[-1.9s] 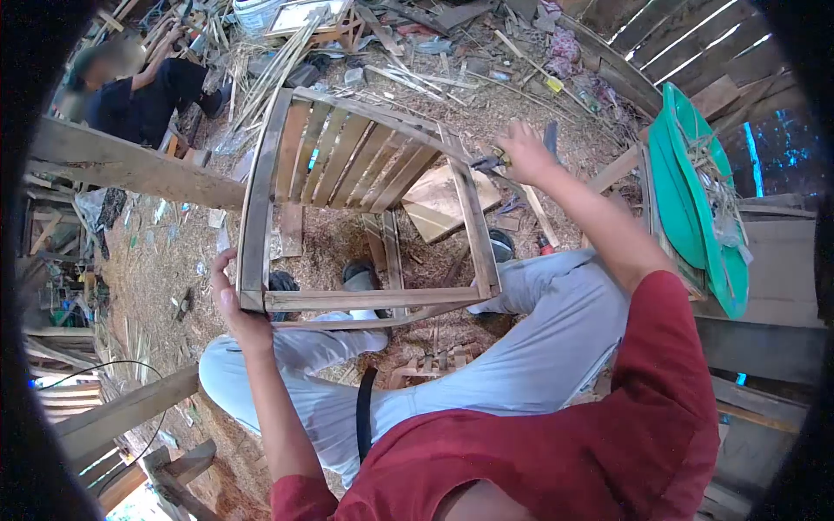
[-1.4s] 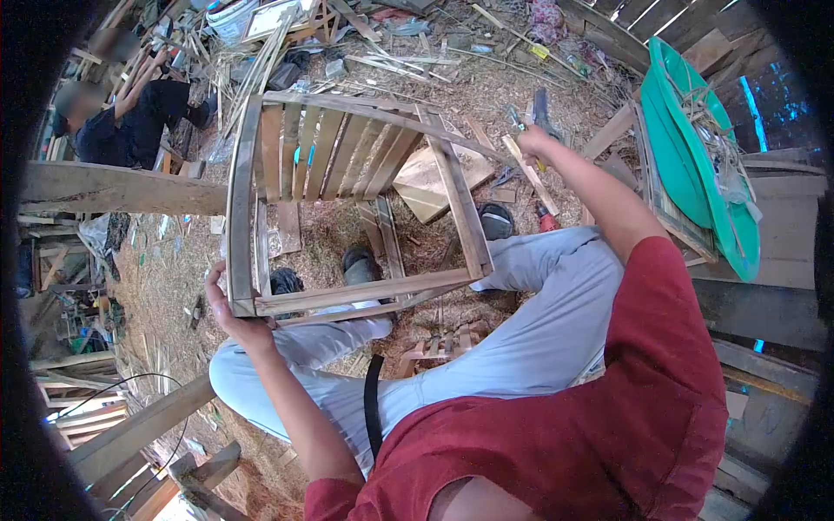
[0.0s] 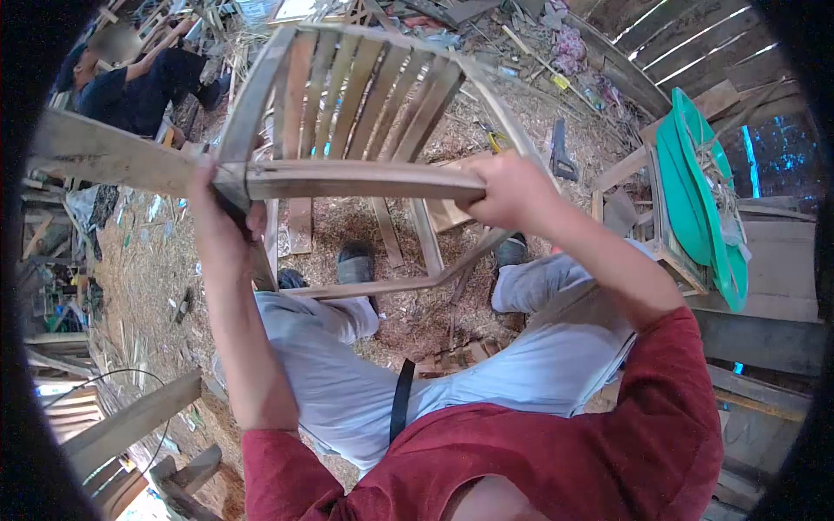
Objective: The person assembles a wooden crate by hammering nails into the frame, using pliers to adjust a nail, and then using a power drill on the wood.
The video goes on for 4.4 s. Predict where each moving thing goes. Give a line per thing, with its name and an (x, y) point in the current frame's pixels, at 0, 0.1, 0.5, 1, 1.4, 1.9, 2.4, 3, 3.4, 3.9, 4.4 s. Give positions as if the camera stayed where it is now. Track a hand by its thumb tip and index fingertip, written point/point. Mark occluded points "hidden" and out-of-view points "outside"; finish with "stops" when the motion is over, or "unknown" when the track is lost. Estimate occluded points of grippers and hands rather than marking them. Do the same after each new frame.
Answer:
slatted wooden crate frame: (371, 163) (373, 138) (447, 82) (475, 118) (484, 115) (482, 121) (488, 130) (489, 124) (485, 121) (490, 132) (486, 131)
wooden-handled hammer: (463, 280) (463, 280) (463, 280) (463, 280) (463, 280) (463, 280) (463, 280) (476, 253) (486, 249) (525, 248) (528, 223)
left hand: (204, 154)/(256, 144) (202, 126)/(256, 116) (324, 65)/(362, 73) (390, 131)/(419, 134) (414, 120)/(443, 126) (467, 145)/(461, 146) (485, 177)/(470, 168) (454, 151)/(452, 158) (457, 131)/(447, 127) (464, 131)/(462, 137) (464, 124)/(460, 125)
right hand: (470, 206)/(466, 187) (485, 183)/(478, 165) (532, 117)/(526, 103) (541, 136)/(538, 127) (495, 141)/(493, 124) (502, 160)/(496, 130) (496, 209)/(535, 185) (455, 270)/(465, 266) (483, 243)/(480, 250) (543, 260)/(515, 260) (544, 243)/(527, 241)

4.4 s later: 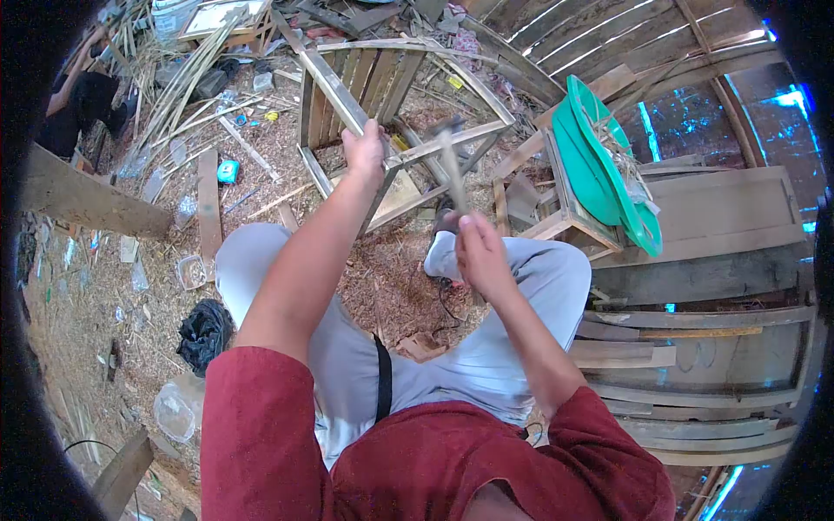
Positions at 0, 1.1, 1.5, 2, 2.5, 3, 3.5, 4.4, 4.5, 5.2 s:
slatted wooden crate frame: (395, 126) (406, 127) (413, 115) (427, 109) (423, 111) (422, 113) (416, 112) (410, 118) (411, 118) (407, 110)
wooden-handled hammer: (457, 189) (471, 129) (409, 111) (406, 107) (403, 107) (405, 103) (404, 104) (400, 113) (400, 113) (391, 111)
left hand: (375, 120)/(369, 123) (379, 124)/(376, 129) (382, 126)/(373, 133) (377, 124)/(373, 133) (374, 124)/(372, 133) (378, 124)/(374, 134) (380, 126)/(373, 136) (381, 131)/(371, 141) (380, 130)/(372, 142) (368, 124)/(363, 137)
right hand: (466, 217)/(448, 219) (461, 162)/(474, 165) (427, 159)/(437, 131) (429, 155)/(433, 130) (424, 154)/(429, 128) (429, 152)/(434, 128) (428, 149)/(433, 124) (428, 161)/(430, 133) (427, 160)/(428, 132) (416, 159)/(410, 129)

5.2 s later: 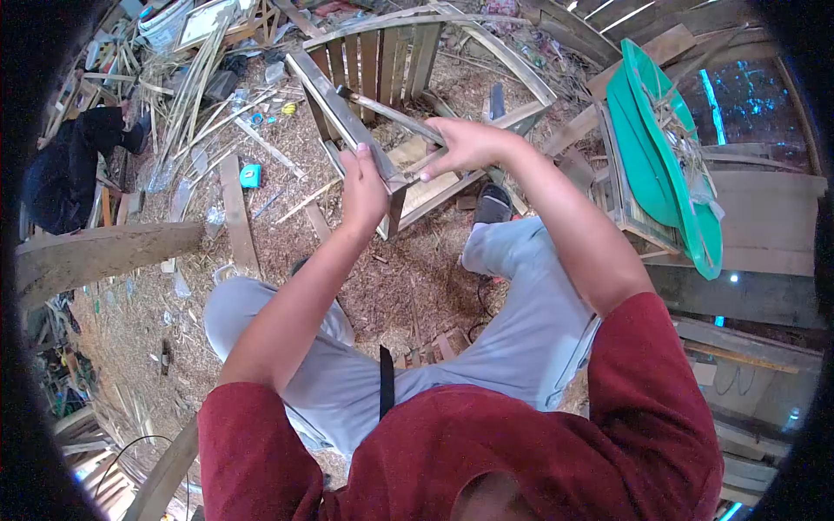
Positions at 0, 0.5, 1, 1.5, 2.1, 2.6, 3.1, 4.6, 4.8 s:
slatted wooden crate frame: (410, 115) (422, 106) (414, 109) (410, 111) (353, 96) (275, 82) (347, 96) (361, 109) (363, 105)
wooden-handled hammer: (394, 116) (397, 112) (387, 112) (367, 84) outside outside (458, 68) (560, 90) (514, 128)
left hand: (361, 144)/(364, 153) (420, 205)/(398, 177) (426, 208)/(401, 195) (362, 208)/(386, 224) (341, 154)/(360, 157) (238, 69)/(219, 83) (324, 147)/(302, 120) (400, 151)/(380, 101) (401, 150)/(381, 99)
right hand: (425, 180)/(420, 135) (430, 178)/(432, 135) (375, 145)/(399, 146) (346, 118)/(358, 124) (335, 30)/(357, 35) (378, 3)/(373, 9) (428, 45)/(425, 53) (558, 143)/(549, 157) (528, 156)/(536, 170)

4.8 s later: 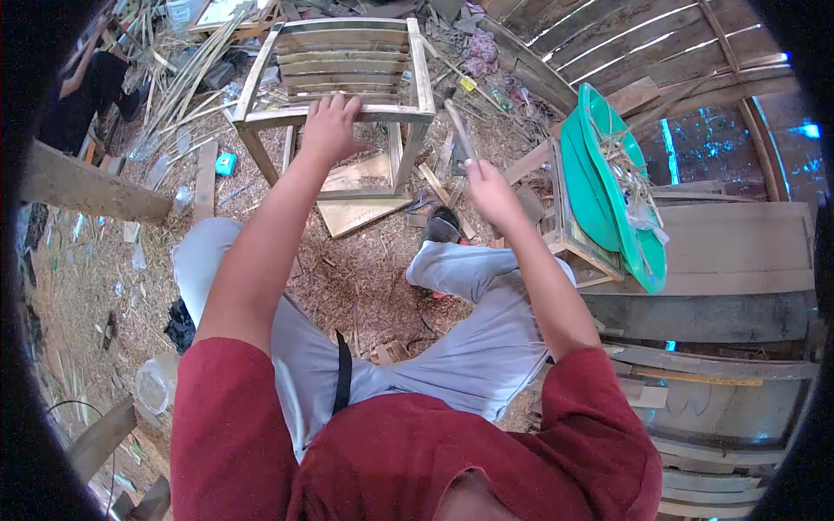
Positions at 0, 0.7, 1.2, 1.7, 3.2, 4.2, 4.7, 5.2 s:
slatted wooden crate frame: (341, 102) (336, 103) (331, 100) (331, 101) (379, 106) (337, 100) (328, 99) (327, 99)
wooden-handled hammer: (461, 134) (565, 62) (511, 103) (452, 146) hidden hidden hidden hidden
red corded power drill: (463, 242) (463, 242) (463, 242) (463, 242) (460, 265) (556, 183) (456, 66) (443, 67)
left hand: (364, 145)/(356, 99) (359, 144)/(355, 103) (359, 140)/(356, 108) (358, 140)/(355, 109) (351, 141)/(354, 97) (353, 137)/(363, 101) (370, 125)/(361, 107) (375, 117)/(364, 107)
right hand: (470, 157)/(477, 172) (534, 109)/(528, 129) (493, 131)/(489, 148) (474, 163)/(476, 177) (440, 273)/(441, 277) (537, 225)/(556, 198) (466, 84)/(487, 37) (452, 79)/(468, 33)

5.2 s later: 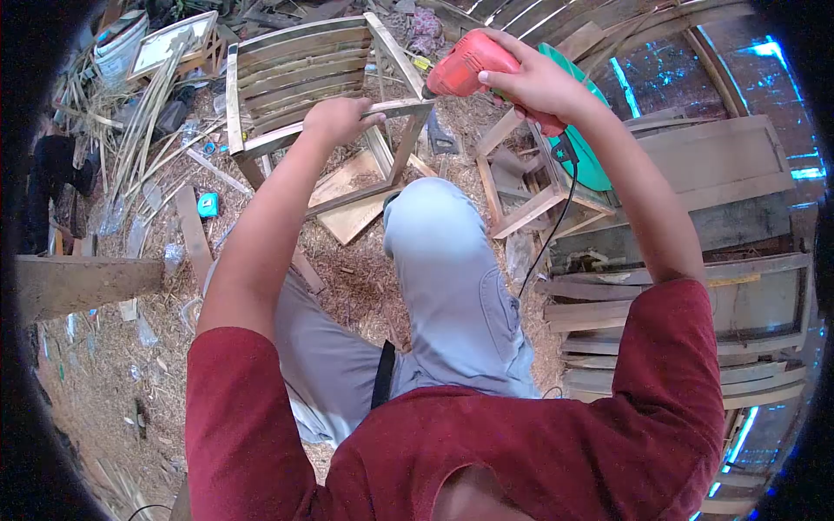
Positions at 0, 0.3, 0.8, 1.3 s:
red corded power drill: (480, 68) (475, 66) (452, 57) (463, 53)
left hand: (384, 118)/(364, 110) (385, 117)/(367, 109) (384, 130)/(370, 107) (371, 133)/(365, 114)
right hand: (482, 77)/(482, 29) (475, 76)/(472, 34) (460, 74)/(444, 59) (456, 66)/(447, 57)

